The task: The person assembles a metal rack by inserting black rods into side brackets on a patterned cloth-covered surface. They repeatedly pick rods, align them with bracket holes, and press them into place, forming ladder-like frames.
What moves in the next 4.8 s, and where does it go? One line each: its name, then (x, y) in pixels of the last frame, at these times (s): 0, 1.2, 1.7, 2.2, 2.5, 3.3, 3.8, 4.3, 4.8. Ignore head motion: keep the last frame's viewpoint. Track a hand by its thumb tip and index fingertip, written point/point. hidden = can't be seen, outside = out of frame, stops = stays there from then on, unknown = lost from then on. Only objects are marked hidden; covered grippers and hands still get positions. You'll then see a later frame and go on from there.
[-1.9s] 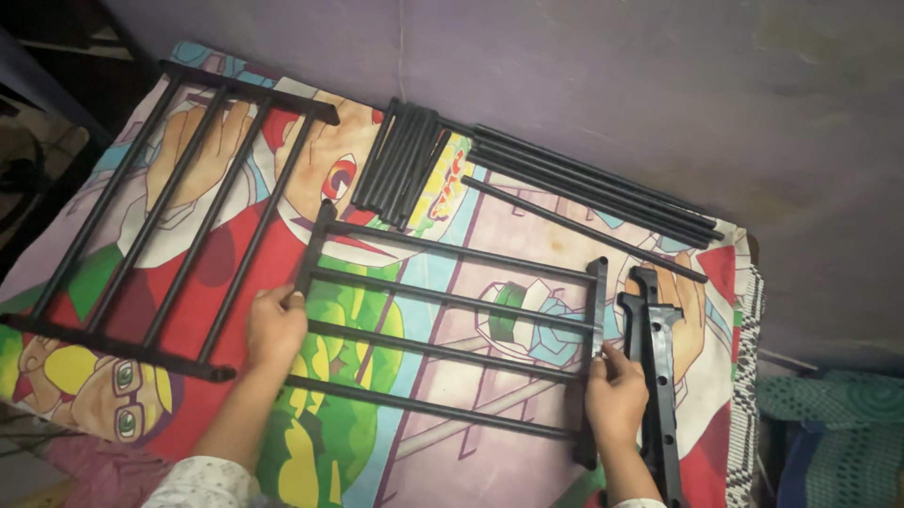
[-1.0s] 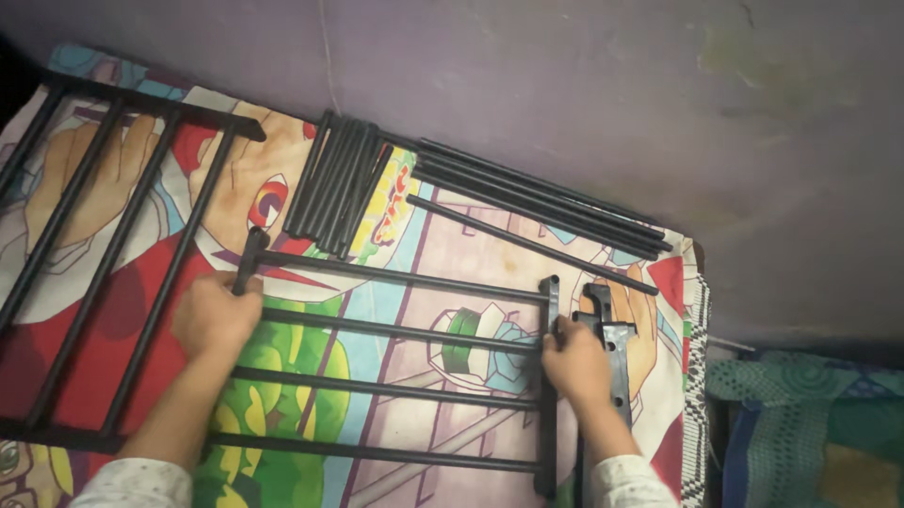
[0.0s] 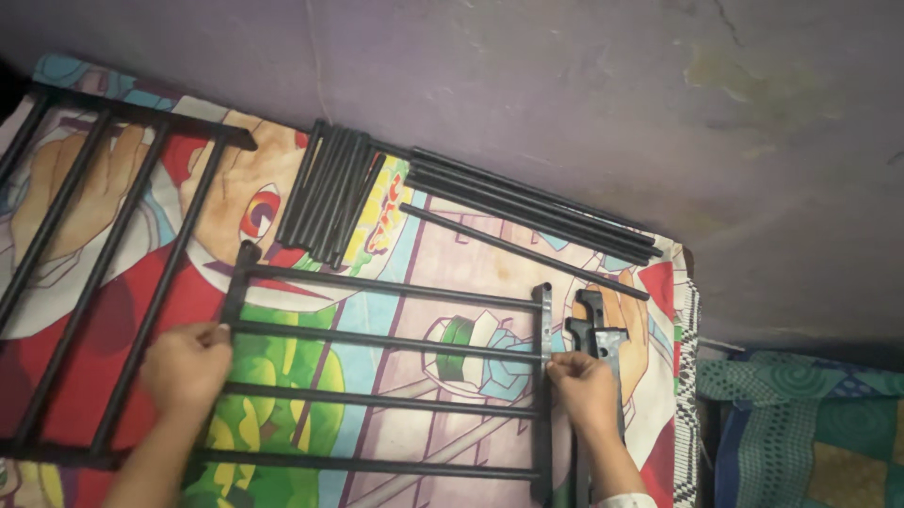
black four-rod rack frame: (381, 373) (382, 360) (379, 359) (382, 363) (291, 336) (29, 263) (42, 227) stops
black plastic side bracket: (579, 409) (579, 409) (579, 409) (579, 409) (579, 409) (579, 409) (579, 409) (606, 377) (665, 385)
left hand: (223, 326)/(213, 326) (208, 360)/(195, 355) (215, 366)/(203, 367) (193, 352)/(179, 379) (38, 420)/(81, 452) outside/(15, 385) (83, 351)/(64, 374) (338, 352)/(297, 300) (475, 379)/(460, 330)
right hand: (552, 365)/(553, 361) (550, 402)/(554, 396) (549, 416)/(556, 422) (531, 408)/(551, 376) (531, 355)/(549, 314) (190, 325)/(196, 258) (379, 331)/(388, 283) (558, 331)/(576, 312) (599, 326)/(612, 297)

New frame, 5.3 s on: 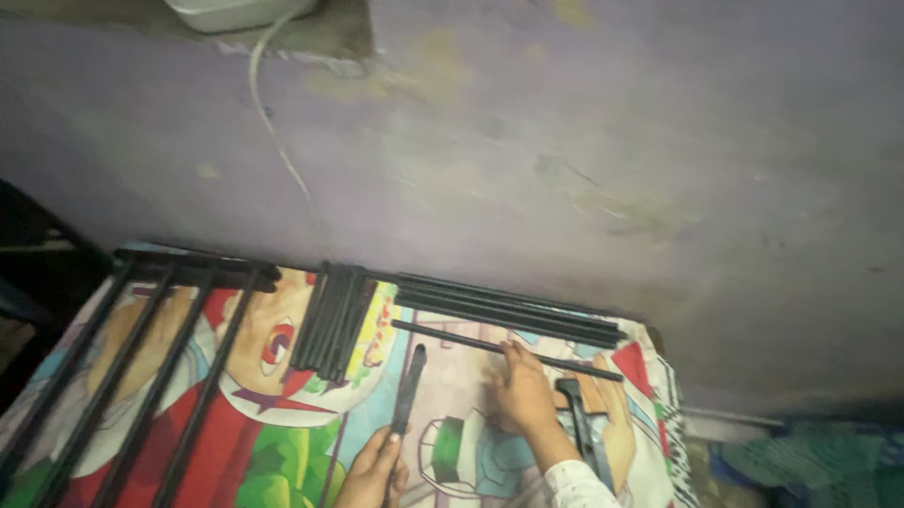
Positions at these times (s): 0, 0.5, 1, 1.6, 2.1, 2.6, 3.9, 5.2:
black plastic side bracket: (400, 426) (338, 425) (335, 430) (334, 420) (351, 410) (353, 400) (297, 448) (286, 432)
long black rod: (506, 350) (496, 366) (497, 379) (520, 387) (514, 390) (498, 394) (500, 345) (464, 305)
long black rod: hidden hidden hidden hidden hidden (508, 325) (481, 428) (476, 360)
long black rod: hidden hidden hidden hidden hidden hidden (486, 434) (456, 450)
left hand: (396, 441)/(410, 432) (331, 428)/(354, 423) (329, 425)/(355, 422) (343, 424)/(351, 403) (347, 425)/(360, 410) (347, 422)/(359, 409) (298, 415)/(312, 434) (285, 392)/(307, 404)
right hand: (494, 371)/(504, 338) (490, 380)/(480, 357) (496, 398)/(471, 364) (498, 393)/(481, 371) (487, 340)/(489, 325) (492, 334)/(502, 291) (451, 435)/(449, 417) (441, 468)/(428, 425)

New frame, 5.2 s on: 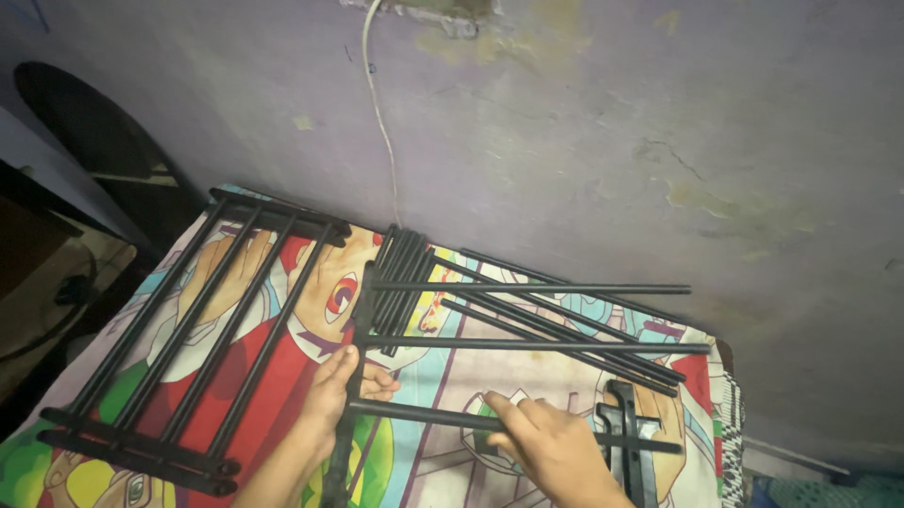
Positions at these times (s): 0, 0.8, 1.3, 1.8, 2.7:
black plastic side bracket: (350, 384) (353, 384) (348, 377) (294, 372) (310, 370)
long black rod: (530, 288) (529, 310) (521, 295) (442, 245) (467, 222)
long black rod: (537, 344) (530, 366) (523, 355) (454, 300) (484, 277)
long black rod: (516, 426) (535, 442) (532, 424) (471, 361) (505, 343)
long black rod: (558, 349) (558, 349) (558, 349) (561, 344) (493, 425)
left hand: (350, 346)/(368, 361) (358, 348)/(376, 359) (357, 350)/(354, 350) (297, 340)/(306, 358) (306, 331)/(322, 351)
right hand: (497, 442)/(491, 398) (475, 439)/(470, 423) (465, 425)/(464, 408) (533, 377)/(529, 346) (489, 443)/(474, 415)

